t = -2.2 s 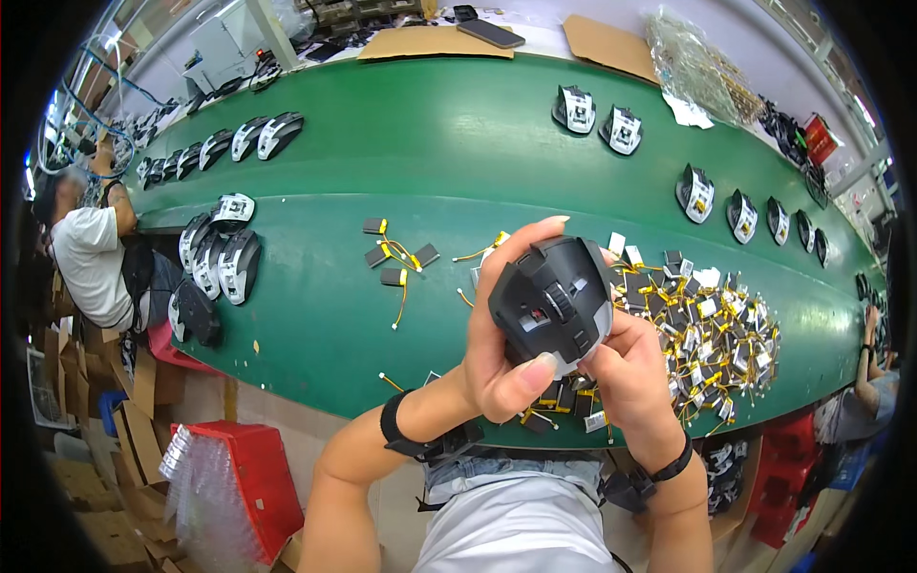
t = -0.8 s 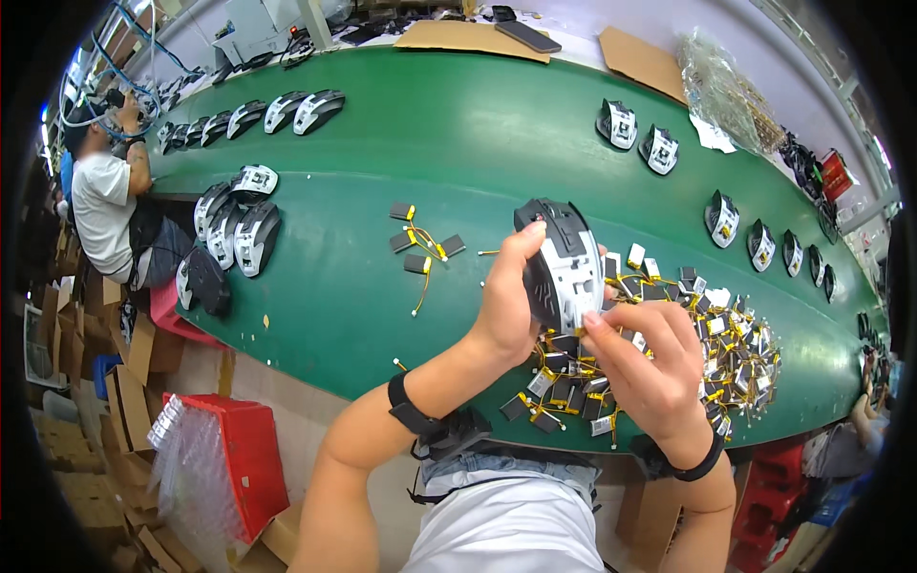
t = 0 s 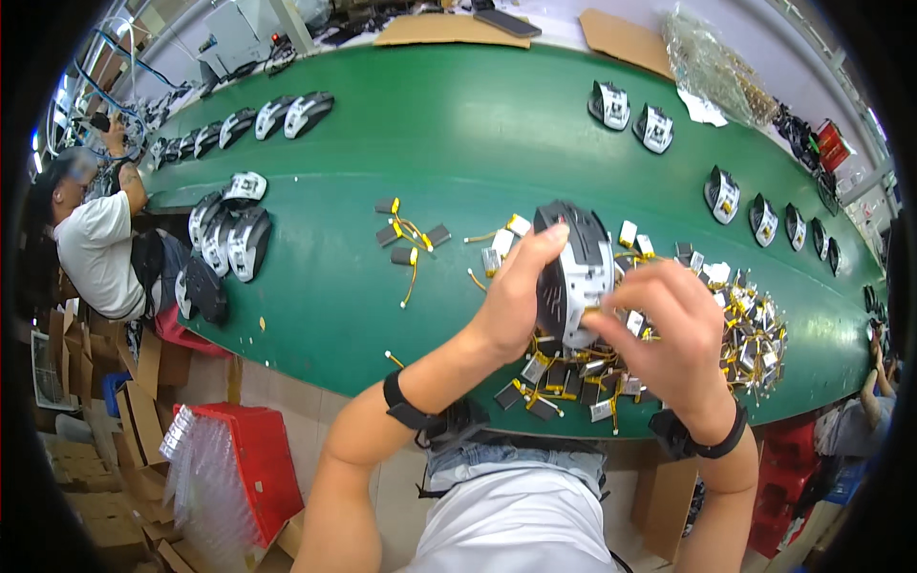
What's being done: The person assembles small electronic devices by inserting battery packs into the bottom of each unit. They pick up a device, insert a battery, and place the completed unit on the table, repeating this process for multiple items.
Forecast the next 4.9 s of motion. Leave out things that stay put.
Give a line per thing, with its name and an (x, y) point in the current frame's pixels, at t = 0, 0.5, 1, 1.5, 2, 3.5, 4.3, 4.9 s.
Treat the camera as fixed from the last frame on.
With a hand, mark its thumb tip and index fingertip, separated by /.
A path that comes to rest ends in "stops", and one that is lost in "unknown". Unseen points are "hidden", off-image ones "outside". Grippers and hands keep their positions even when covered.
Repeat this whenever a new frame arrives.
black and white computer mouse: (575, 272) (558, 267) (537, 221) (619, 228) (618, 156) (638, 151) stops
black and white computer mouse: (653, 127) (653, 127) (653, 127) (653, 127) (653, 127) (590, 175) (581, 344) (573, 351)
small battery pack with yellow tape and wires: (590, 314) (579, 306) (551, 250) (584, 260) (593, 181) (646, 163) stops
left hand: (551, 229)/(592, 235) (530, 218)/(579, 226) (473, 192)/(533, 189) (544, 187)/(600, 195) (601, 137)/(596, 143) (663, 205)/(632, 133) (605, 379)/(588, 302) (549, 332)/(571, 311)
right hand: (597, 321)/(618, 311) (611, 328)/(610, 313) (572, 312)/(572, 263) (622, 326)/(618, 284) (697, 388)/(701, 367) (768, 318)/(774, 318) (711, 335)/(701, 334) (638, 378)/(644, 374)

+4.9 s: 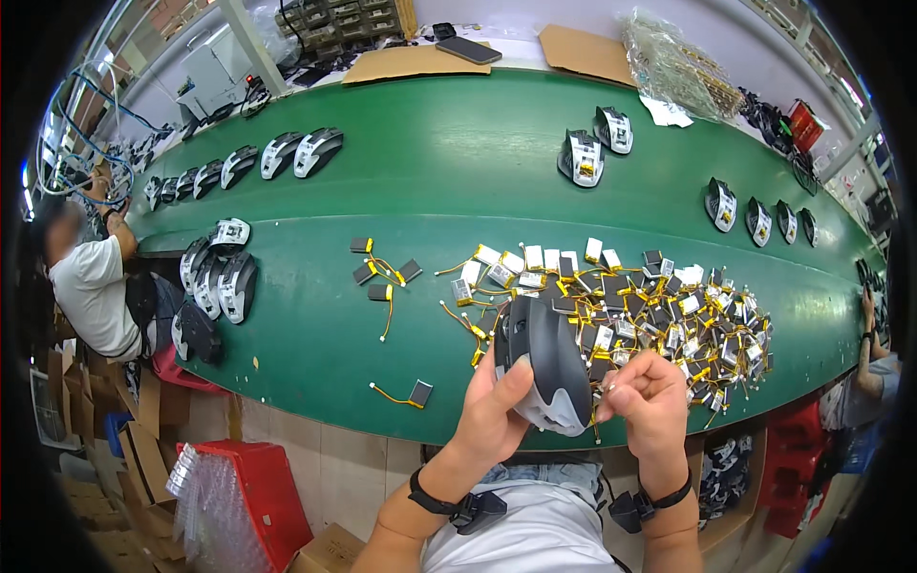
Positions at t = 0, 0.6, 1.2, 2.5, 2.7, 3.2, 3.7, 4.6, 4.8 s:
black and white computer mouse: (545, 365) (546, 372) (524, 356) (536, 373) (536, 370) (535, 372) (536, 367) (523, 358) (535, 366)
small battery pack with yellow tape and wires: hidden hidden (582, 416) hidden hidden hidden hidden (623, 427) (662, 392)
left hand: (512, 350)/(539, 327) (524, 368)/(557, 338) (506, 357)/(535, 324) (508, 331)/(568, 334) (508, 326)/(569, 333) (510, 335)/(565, 336) (505, 339)/(566, 333) (484, 330)/(556, 324) (500, 338)/(566, 331)
right hand: (610, 385)/(617, 381) (606, 368)/(594, 356) (606, 380)/(621, 356) (596, 432)/(590, 421) (597, 427)/(589, 413) (594, 438)/(590, 428) (593, 436)/(595, 435) (606, 427)/(614, 403) (660, 402)/(634, 380)

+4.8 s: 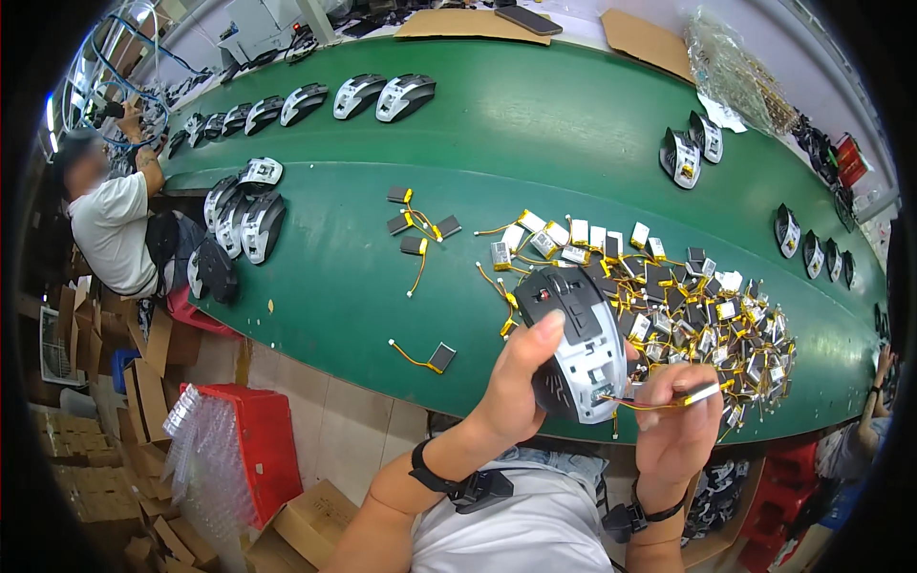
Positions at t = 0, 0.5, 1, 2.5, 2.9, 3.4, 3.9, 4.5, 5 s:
black and white computer mouse: (573, 344) (561, 333) (565, 341) (575, 349) (566, 334) (546, 322) (576, 317) (602, 158) (637, 158)
black and white computer mouse: (706, 138) (706, 138) (706, 138) (706, 138) (706, 138) (706, 138) (706, 138) (706, 138) (739, 154)
small battery pack with yellow tape and wires: (698, 394) (601, 381) (586, 407) (596, 397) (590, 383) (591, 359) (604, 355) (614, 175) (644, 171)
left hand: (541, 308)/(608, 312) (525, 301)/(593, 306) (545, 313)/(600, 323) (573, 358)/(599, 331) (552, 321)/(599, 315) (512, 308)/(576, 286) (541, 293)/(600, 290) (600, 132)/(590, 140) (498, 214)/(492, 199)
right hand: (695, 404)/(671, 377) (585, 405)/(612, 366) (582, 428)/(593, 402) (592, 407)/(617, 398) (622, 403)/(620, 387) (593, 378)/(605, 368) (613, 389)/(606, 367) (744, 315)/(740, 303) (734, 151)/(749, 150)

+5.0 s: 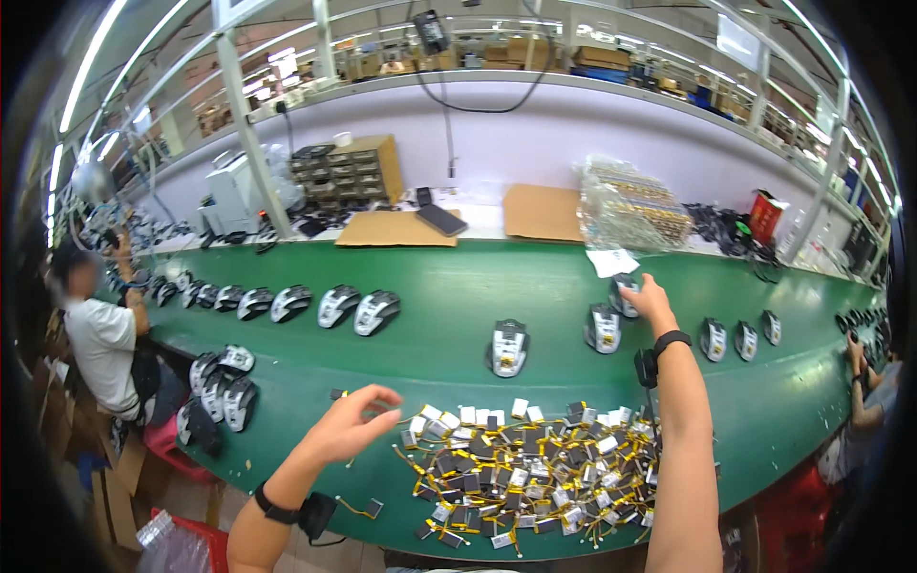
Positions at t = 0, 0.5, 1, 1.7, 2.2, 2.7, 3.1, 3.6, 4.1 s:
black and white computer mouse: (625, 295) (496, 340) (331, 404) (371, 417) (391, 447) (394, 449) (395, 450) (393, 447) (390, 445)
left hand: (398, 415)/(397, 402) (409, 395)/(419, 370) (303, 383)/(336, 367) (352, 390)/(391, 373) (376, 413)/(434, 400) (394, 414)/(443, 411) (399, 412)/(440, 416) (399, 408)/(434, 415) (385, 407)/(425, 408)
right hand: (623, 293)/(639, 283) (518, 361)/(527, 311) (469, 404)/(486, 396) (455, 407)/(462, 403) (448, 480)/(459, 477) (452, 487)/(441, 479) (453, 496)/(440, 477) (452, 481)/(437, 477) (440, 473)/(434, 465)

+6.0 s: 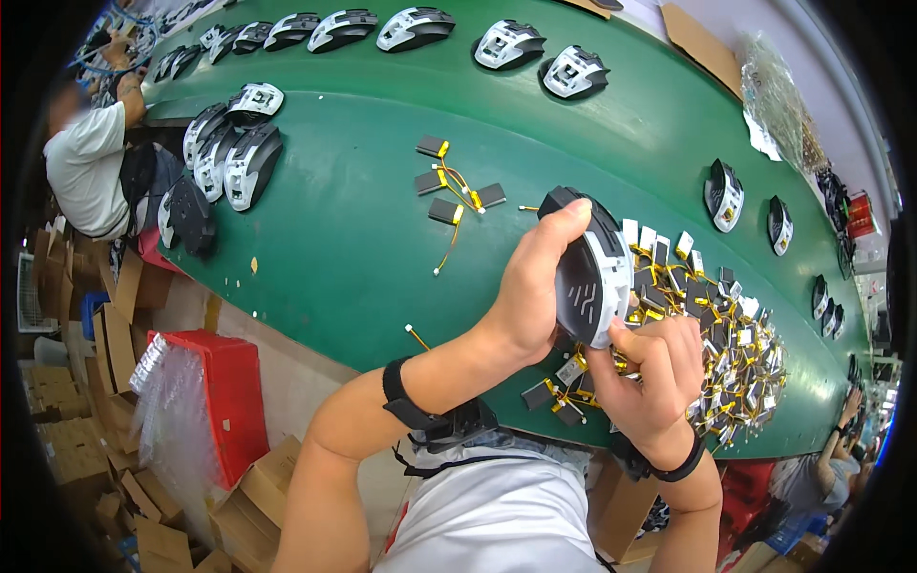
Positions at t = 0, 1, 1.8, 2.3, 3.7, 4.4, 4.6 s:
black and white computer mouse: (587, 266) (635, 307) (635, 298) (607, 270) (600, 270) (598, 272) (587, 260)
small battery pack with yellow tape and wires: hidden hidden hidden (706, 341) (617, 340) (619, 326) (618, 310)
left hand: (571, 201)/(616, 223) (617, 346)/(654, 200) (593, 287)/(636, 192) (554, 207)/(620, 180) (567, 201)/(631, 213) (565, 191)/(629, 202) (544, 182)/(612, 188)
right hand: (603, 335)/(620, 340) (618, 364)/(600, 319) (599, 384)/(584, 327) (715, 342)/(701, 308) (611, 354)/(620, 339) (613, 347)/(631, 336) (605, 324)/(622, 316)

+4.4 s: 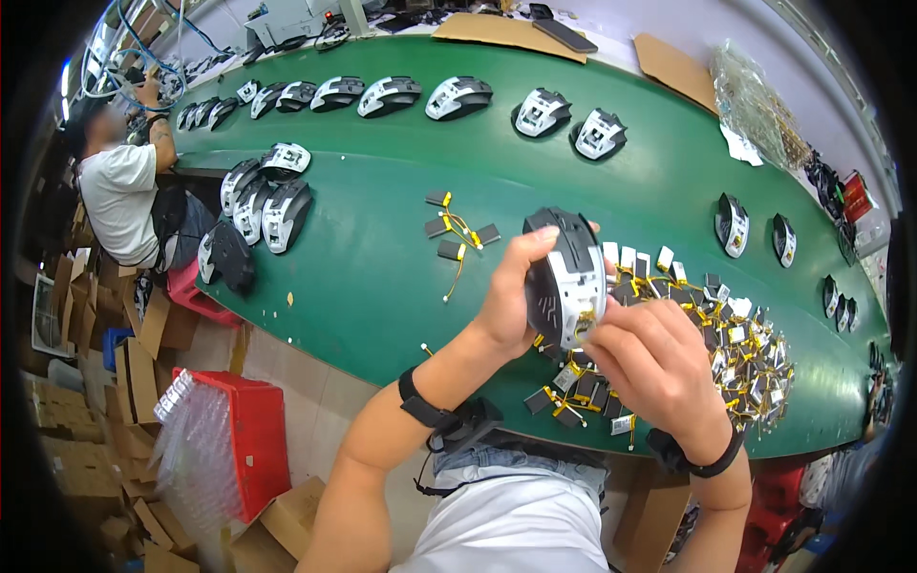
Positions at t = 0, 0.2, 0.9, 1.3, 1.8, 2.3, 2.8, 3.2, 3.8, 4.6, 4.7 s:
black and white computer mouse: (565, 282) (553, 273) (561, 276) (575, 234) (658, 216) (717, 204) stops
black and white computer mouse: (598, 133) (598, 133) (598, 133) (598, 133) (598, 133) (644, 153) (480, 208) (477, 207) (554, 233) (555, 249) (554, 257)
small battery pack with yellow tape and wires: (585, 322) (581, 309) (584, 314) (617, 266) (681, 239) (726, 219) stops
small battery pack with yellow tape and wires: hidden hidden hidden hidden hidden hidden hidden (585, 273) (618, 294) hidden hidden
left hand: (538, 227)/(598, 230) (522, 221)/(582, 221) (526, 227)/(589, 227) (552, 242)/(570, 198) (562, 237)/(588, 238) (518, 218)/(535, 212) (458, 189)/(510, 175) (471, 192)/(518, 176) (555, 261)/(577, 194) (529, 215)/(589, 214) (532, 215)/(591, 215)
right hand: (595, 352)/(605, 336) (586, 333)/(595, 321) (618, 363)/(610, 329) (581, 285)/(606, 192) (678, 178)/(704, 177) (612, 177)/(602, 138) (579, 240)/(572, 224) (570, 272)/(569, 259) (629, 268)/(635, 264) (607, 324)/(609, 310) (610, 326)/(610, 308)

